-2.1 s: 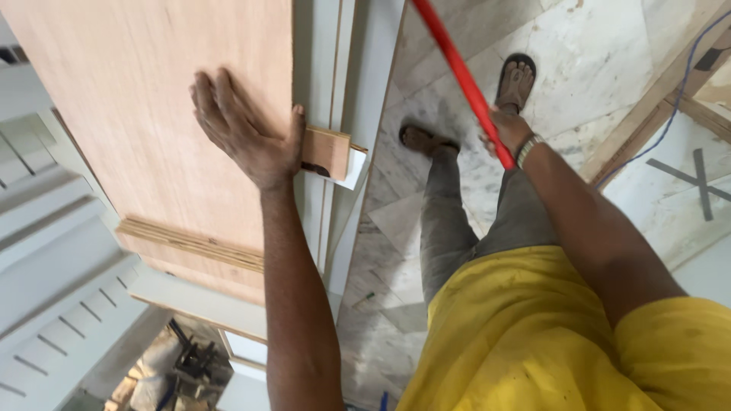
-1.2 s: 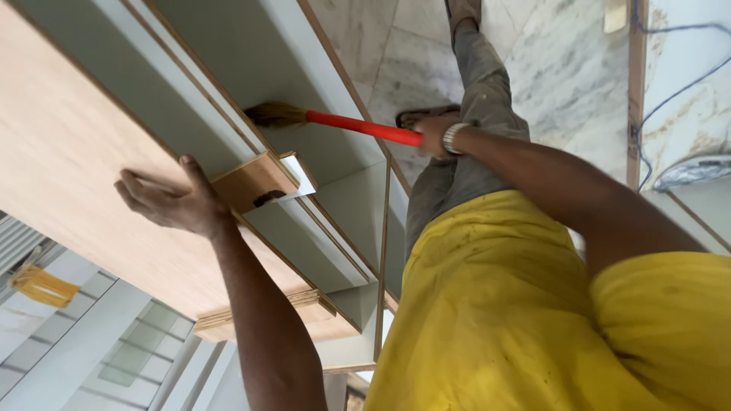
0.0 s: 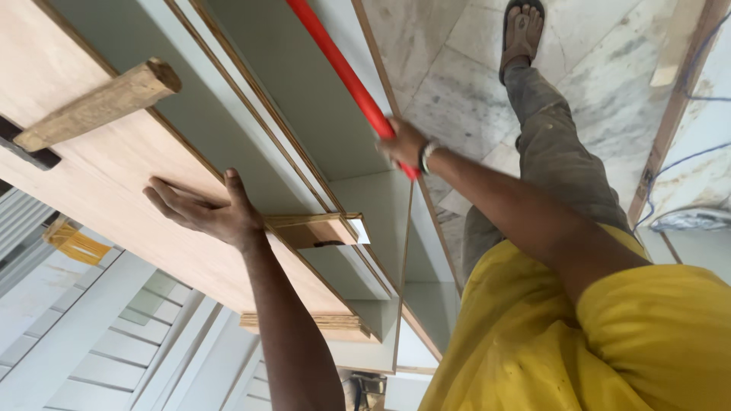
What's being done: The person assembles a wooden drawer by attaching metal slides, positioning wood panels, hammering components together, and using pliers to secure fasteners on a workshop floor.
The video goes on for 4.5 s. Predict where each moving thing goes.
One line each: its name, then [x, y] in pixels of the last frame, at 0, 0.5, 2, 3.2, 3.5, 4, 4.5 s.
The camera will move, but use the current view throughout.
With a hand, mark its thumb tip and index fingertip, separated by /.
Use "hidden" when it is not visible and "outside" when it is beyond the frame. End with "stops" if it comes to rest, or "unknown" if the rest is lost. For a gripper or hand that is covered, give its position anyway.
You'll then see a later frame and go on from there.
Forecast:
grass broom with red handle: [326, 48] [290, 36] [290, 71] [320, 80] [316, 73] [361, 80] [349, 102]
right hand: [378, 145]/[379, 133] [347, 122]/[344, 112] [327, 144]/[328, 139] [391, 197]/[383, 190] [347, 112]/[355, 122] [368, 115]/[364, 108] [428, 169]/[428, 163]

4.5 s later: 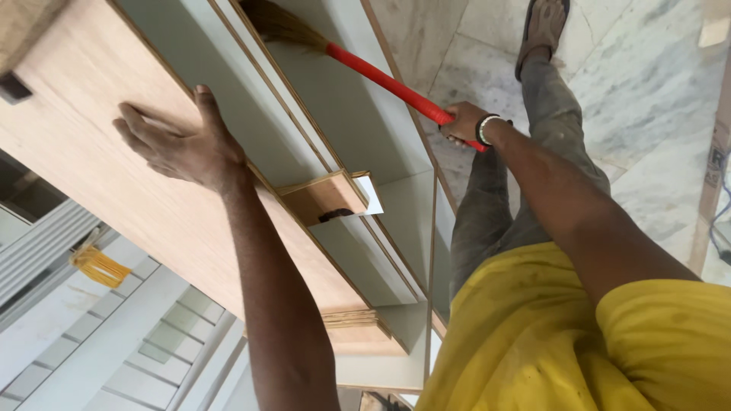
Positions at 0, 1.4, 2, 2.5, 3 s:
grass broom with red handle: [352, 63] outside [314, 35] [295, 30] [313, 34]
right hand: [444, 133]/[444, 129] [360, 69]/[364, 74] [327, 64]/[327, 55] [320, 69]/[319, 60] [327, 62]/[325, 55]

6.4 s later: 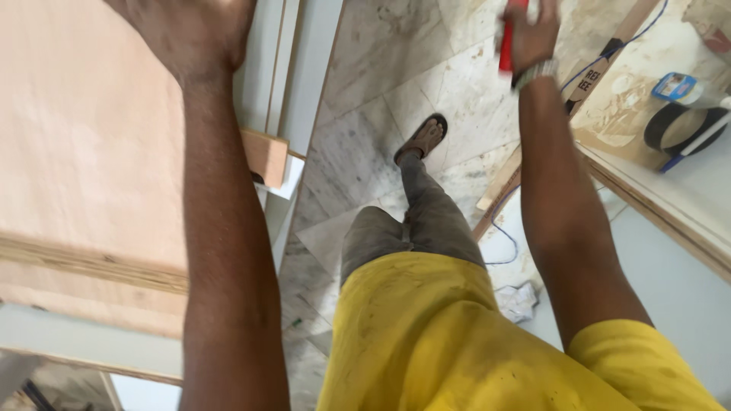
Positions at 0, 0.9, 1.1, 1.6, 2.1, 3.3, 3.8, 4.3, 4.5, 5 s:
grass broom with red handle: [509, 32] [509, 6] [508, 5] outside outside outside outside outside outside [585, 29]
left hand: outside outside outside outside [245, 11]/outside [273, 19]/outside [270, 12]/outside [290, 48]/[214, 18] [423, 105]/[386, 79] [509, 122]/[475, 107]
right hand: [512, 9]/outside outside [493, 83]/[484, 93] [458, 89]/[452, 90] [460, 82]/[454, 81] [533, 56]/[531, 67] [550, 120]/[547, 112] [570, 24]/[571, 32] [629, 30]/[628, 31] [705, 110]/[700, 116]

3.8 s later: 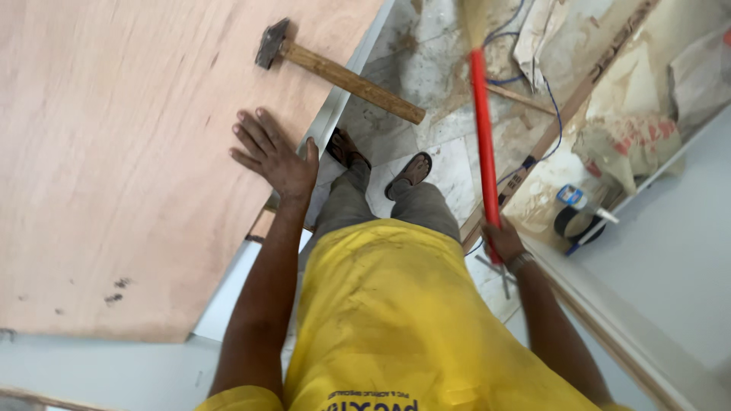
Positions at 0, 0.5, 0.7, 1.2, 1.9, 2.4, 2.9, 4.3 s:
grass broom with red handle: [480, 91] [471, 78] [508, 75] [517, 157] [492, 0] stops
large plywood panel: [137, 114] [137, 114] [137, 114] [137, 114] [137, 114] [137, 114] [155, 156] [182, 144]
left hand: [312, 140]/[256, 112] [322, 163]/[282, 146] [402, 205]/[379, 185] [458, 222]/[436, 208] [358, 261]/[343, 253] [229, 293]/[236, 275] [194, 287]/[220, 280] [204, 302]/[214, 288]
right hand: [484, 223]/[482, 217] [496, 163]/[496, 168] [528, 174]/[528, 175] [576, 225]/[574, 228] [496, 155]/[498, 141] [300, 162]/[304, 150] [256, 131]/[258, 131] [283, 136]/[300, 135]

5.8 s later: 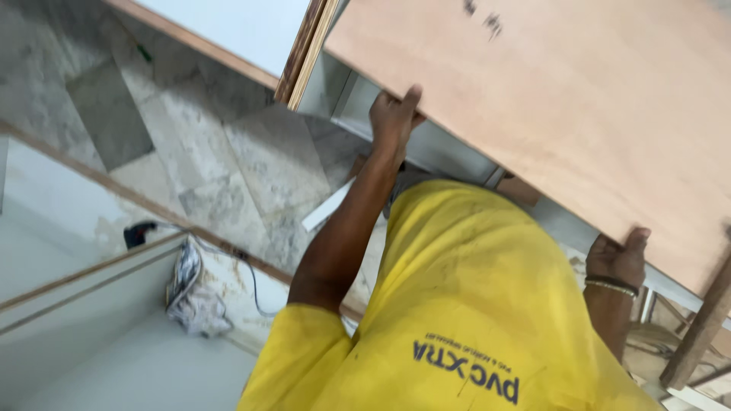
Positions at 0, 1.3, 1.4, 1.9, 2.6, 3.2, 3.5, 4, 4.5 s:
large plywood panel: [583, 103] [593, 158] [593, 159] [587, 192] [613, 183] [638, 135] [604, 145] [640, 135] [622, 140]
hammer with wooden handle: [705, 314] [705, 314] [717, 303] [683, 268] [690, 314] [720, 281] [720, 276] outside [719, 270]
left hand: [419, 89]/[412, 95] [402, 124]/[409, 121] [403, 121]/[410, 115] [333, 203]/[340, 186] [383, 172]/[380, 158] [425, 109]/[433, 122] [411, 128]/[415, 131] [441, 90]/[448, 101] [427, 99]/[427, 114]
right hand: [652, 233]/[638, 221] [654, 295]/[651, 292] [689, 327]/[688, 328] [674, 271]/[669, 255] [730, 297]/[673, 275] [724, 246]/[707, 249] [700, 257]/[686, 264] outside [698, 254]/[687, 260]

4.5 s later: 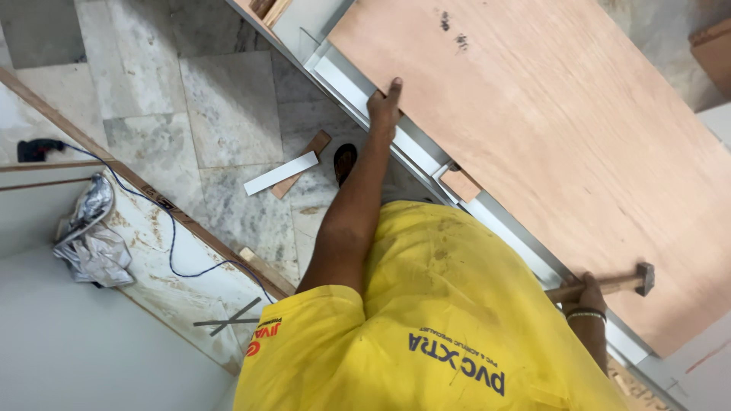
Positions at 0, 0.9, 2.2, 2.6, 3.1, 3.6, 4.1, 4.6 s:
large plywood panel: [554, 154] [511, 138] [559, 148] stops
hammer with wooden handle: [600, 287] [624, 245] [597, 270] stops
red-handled pincer pliers: [538, 372] [538, 372] [538, 372] [538, 372] [561, 388] outside outside outside
left hand: [398, 78]/[395, 95] [421, 142]/[390, 111] outside/[639, 406] [694, 396]/outside unknown
right hand: [586, 276]/[577, 280] [575, 251]/[609, 255] outside [529, 392]/[521, 389] unknown

